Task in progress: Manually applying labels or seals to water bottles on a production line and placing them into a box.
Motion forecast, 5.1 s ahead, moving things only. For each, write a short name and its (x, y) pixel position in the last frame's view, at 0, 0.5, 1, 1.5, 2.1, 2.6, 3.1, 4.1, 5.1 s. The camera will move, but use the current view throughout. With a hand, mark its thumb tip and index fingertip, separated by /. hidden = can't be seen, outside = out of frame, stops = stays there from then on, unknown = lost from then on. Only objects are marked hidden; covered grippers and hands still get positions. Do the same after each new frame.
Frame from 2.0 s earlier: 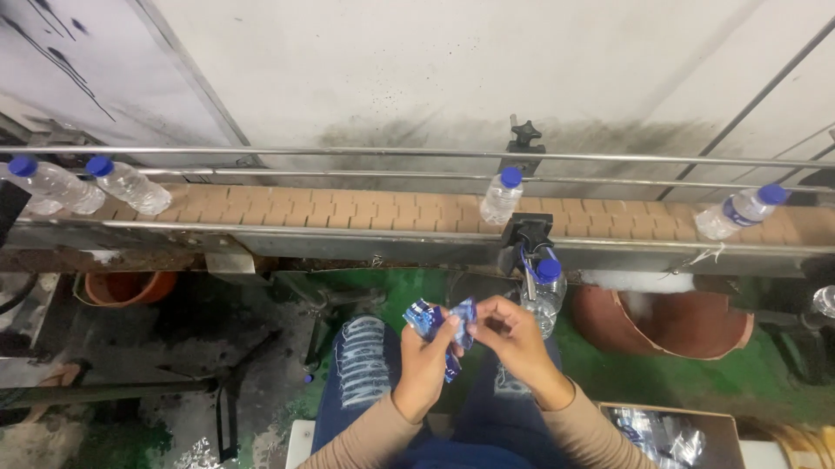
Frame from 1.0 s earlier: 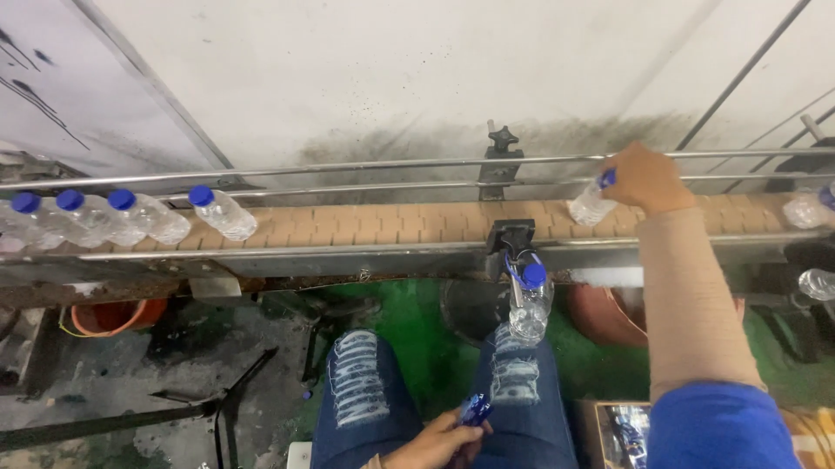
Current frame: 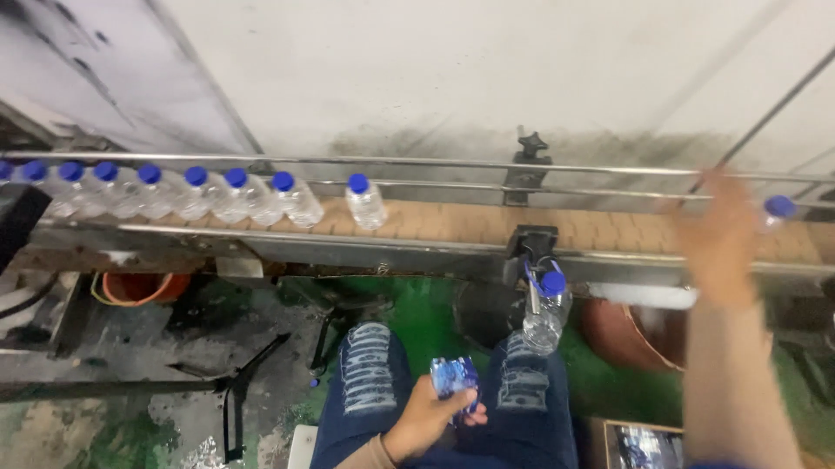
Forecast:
stack of blue sleeve labels: (454, 382) (419, 376) (445, 428) (428, 397) (403, 367) (431, 384) (443, 391) (452, 382) (455, 395)
blue sleeve label: hidden (437, 369) (484, 190) (542, 199) (630, 213) stops
blue sleeve label: hidden hidden hidden hidden (460, 363) (545, 197) (597, 222) outside outside
blue sleeve label: hidden hidden hidden hidden hidden hidden hidden (694, 285) (720, 220)
left hand: (475, 390)/(477, 394) (446, 366)/(456, 385) (460, 442)/(460, 452) (441, 414)/(453, 408) (408, 360)/(410, 354) (446, 378)/(454, 395) (461, 396)/(465, 399) (461, 379)/(475, 376) (480, 396)/(475, 407)
right hand: (657, 215)/(688, 183) (450, 370)/(458, 382) (473, 189)/(482, 190) (506, 219)/(541, 207) (440, 379)/(449, 379) (522, 206)/(524, 191) (576, 249)/(570, 185) (551, 290)/(546, 304) (665, 234)/(700, 185)

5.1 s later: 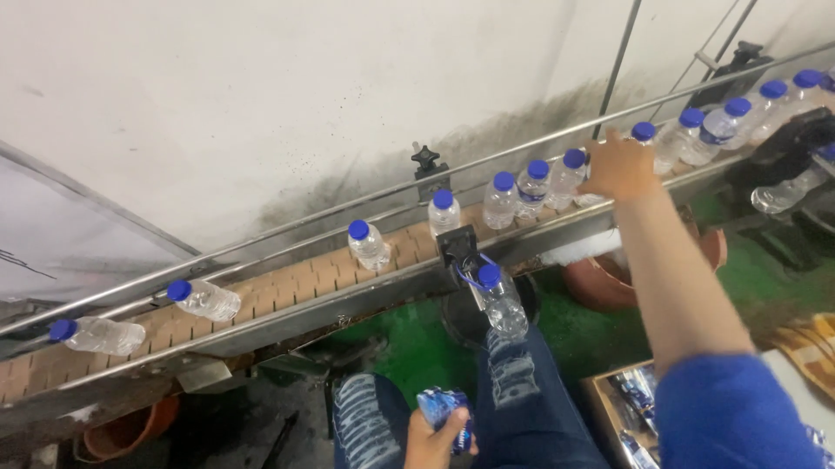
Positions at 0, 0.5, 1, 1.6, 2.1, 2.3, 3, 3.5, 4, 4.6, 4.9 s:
stack of blue sleeve labels: (444, 413) (415, 400) (436, 398) (444, 403) (425, 398) (423, 396) (454, 411) (435, 411) (392, 424) (383, 428) (370, 428)
blue sleeve label: (588, 169) (691, 150) (691, 150) (691, 150) hidden hidden hidden hidden hidden hidden hidden
blue sleeve label: hidden (434, 391) (564, 160) (606, 168) (669, 144) (669, 144) (669, 144) (669, 144) (669, 144) hidden hidden
blue sleeve label: hidden hidden hidden hidden (438, 391) (450, 387) (529, 185) (585, 182) (585, 182) hidden hidden
left hand: (466, 405)/(467, 416) (429, 385)/(443, 387) (445, 388)/(462, 407) (463, 398)/(465, 383) (448, 387)/(458, 398) (439, 388)/(458, 386) (462, 400)/(474, 391) (450, 404)/(457, 407) (404, 413)/(405, 422) (391, 419)/(392, 417) (381, 414)/(382, 414)
right hand: (571, 191)/(582, 138) (449, 397)/(453, 396) (556, 161)/(562, 160) (587, 175)/(605, 132) (450, 406)/(443, 391) (464, 399)/(464, 393) (535, 192)/(519, 170) (464, 207)/(464, 184) (419, 265)/(422, 256) (431, 261)/(427, 252) (377, 420)/(371, 358)

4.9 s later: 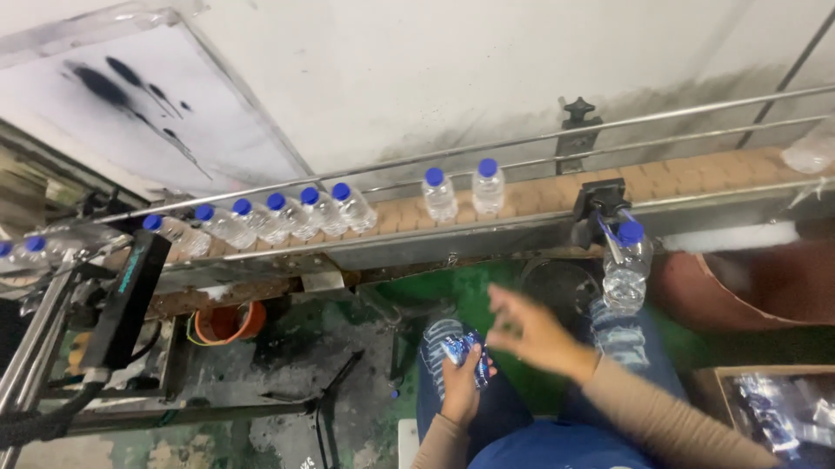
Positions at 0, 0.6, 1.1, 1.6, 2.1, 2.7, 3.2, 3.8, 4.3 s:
stack of blue sleeve labels: (466, 356) (479, 354) (520, 381) (446, 351) (501, 355) (506, 354) (468, 344) (521, 356) (512, 351)
blue sleeve label: hidden (494, 223) (552, 183) outside outside outside outside outside hidden
blue sleeve label: hidden hidden hidden (469, 333) (509, 155) (571, 171) outside stops
blue sleeve label: hidden hidden hidden hidden hidden hidden (501, 328) (636, 139) (678, 167)
left hand: (478, 346)/(478, 347) (481, 346)/(494, 334) (533, 373)/(543, 380) (472, 341)/(470, 345) (503, 343)/(514, 330) (519, 344)/(523, 339) (481, 330)/(485, 331) (530, 345)/(537, 331) (529, 344)/(528, 348)
right hand: (488, 341)/(489, 287) (495, 223)/(497, 228) (561, 192)/(550, 175) (478, 359)/(475, 347) (497, 175)/(502, 170) (567, 188)/(578, 174) (497, 339)/(500, 333) (623, 143)/(627, 138) (659, 184)/(665, 134)

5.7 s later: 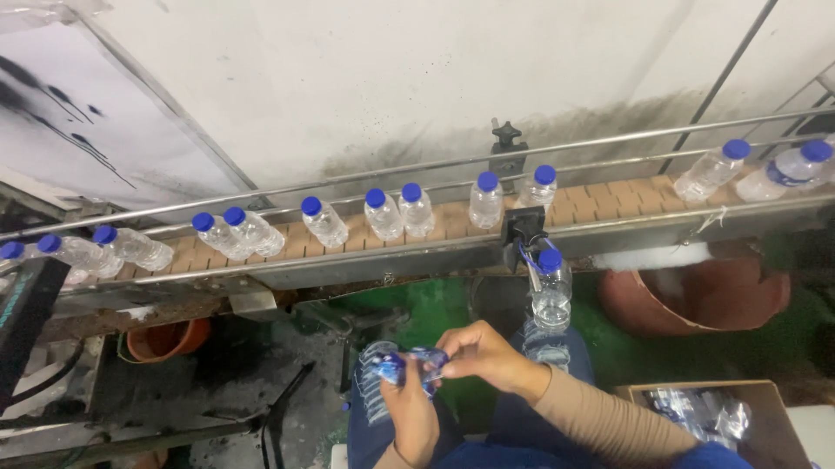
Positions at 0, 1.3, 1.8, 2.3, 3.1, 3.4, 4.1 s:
stack of blue sleeve labels: (398, 370) (447, 370) (512, 414) (492, 405) (430, 366) (428, 367) (473, 380)
blue sleeve label: (431, 361) (743, 160) (743, 160) (743, 160) hidden hidden hidden
blue sleeve label: hidden hidden (595, 178) (644, 186) (775, 166) stops
blue sleeve label: hidden hidden hidden hidden (468, 343) (475, 349) (574, 190)
left hand: (412, 354)/(417, 362) (474, 367)/(471, 364) (522, 436)/(530, 441) (503, 407)/(519, 402) (456, 359)/(457, 353) (451, 363)/(448, 361) (488, 373)/(496, 377)
right hand: (442, 375)/(439, 368) (471, 369)/(454, 328) (581, 189)/(575, 187) (640, 195)/(649, 187) (470, 391)/(450, 355) (485, 364)/(480, 369) (579, 206)/(568, 182)

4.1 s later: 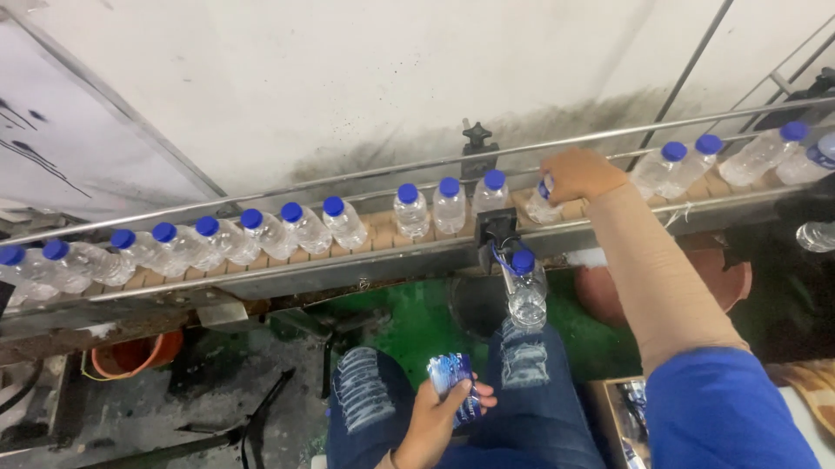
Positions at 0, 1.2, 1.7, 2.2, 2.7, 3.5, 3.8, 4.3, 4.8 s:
stack of blue sleeve labels: (454, 383) (494, 427) (477, 412) (426, 378) (460, 395) (445, 376) (433, 377) (475, 399) (467, 394)
blue sleeve label: (548, 190) (683, 222) (683, 222) (683, 222) hidden hidden hidden hidden hidden
blue sleeve label: hidden (554, 184) (596, 190) (619, 223) (619, 223) (619, 223) hidden hidden hidden
blue sleeve label: hidden hidden hidden (424, 389) (526, 173) (594, 200) stops
blue sleeve label: hidden hidden hidden hidden hidden hidden (467, 372) (528, 168) (583, 175)
left hand: (469, 375)/(477, 379) (506, 427)/(511, 441) (485, 407)/(499, 398) (455, 368)/(445, 380) (464, 377)/(483, 394) (466, 369)/(465, 377) (454, 368)/(455, 368) (484, 390)/(496, 380) (487, 387)/(491, 406)
right hand: (554, 204)/(542, 180) (556, 173)/(557, 175) (605, 194)/(604, 157) (453, 388)/(462, 386) (535, 176)/(546, 169) (480, 341)/(471, 294) (480, 382)/(482, 380) (527, 173)/(530, 150) (572, 198)/(573, 143)

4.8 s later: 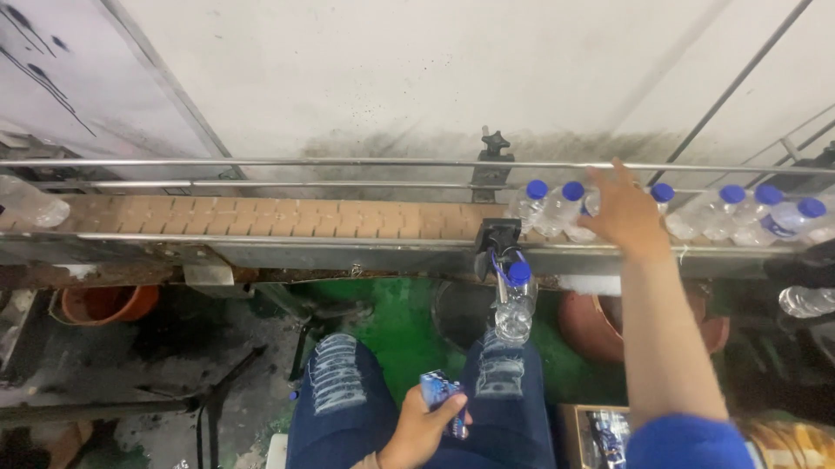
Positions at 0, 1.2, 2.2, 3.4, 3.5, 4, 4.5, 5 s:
stack of blue sleeve labels: (444, 397) (444, 391) (409, 378) (394, 389) (391, 387) (391, 381) (390, 388) (378, 343)
blue sleeve label: hidden (667, 199) (756, 224) hidden hidden hidden hidden hidden
blue sleeve label: hidden hidden (426, 364) (480, 202) (482, 199) (486, 193) (529, 218) (582, 217)
left hand: (465, 394)/(465, 413) (455, 383)/(466, 380) (433, 370)/(438, 373) (407, 387)/(405, 387) (403, 384)/(401, 386) (403, 377)/(401, 386) (404, 385)/(402, 387) (405, 335)/(395, 341)
right hand: (579, 224)/(589, 170) (662, 210)/(663, 189) (427, 386)/(425, 335) (465, 224)/(477, 198) (471, 215)/(482, 194) (487, 202)/(491, 181) (519, 223)/(533, 194) (413, 350)/(413, 344)

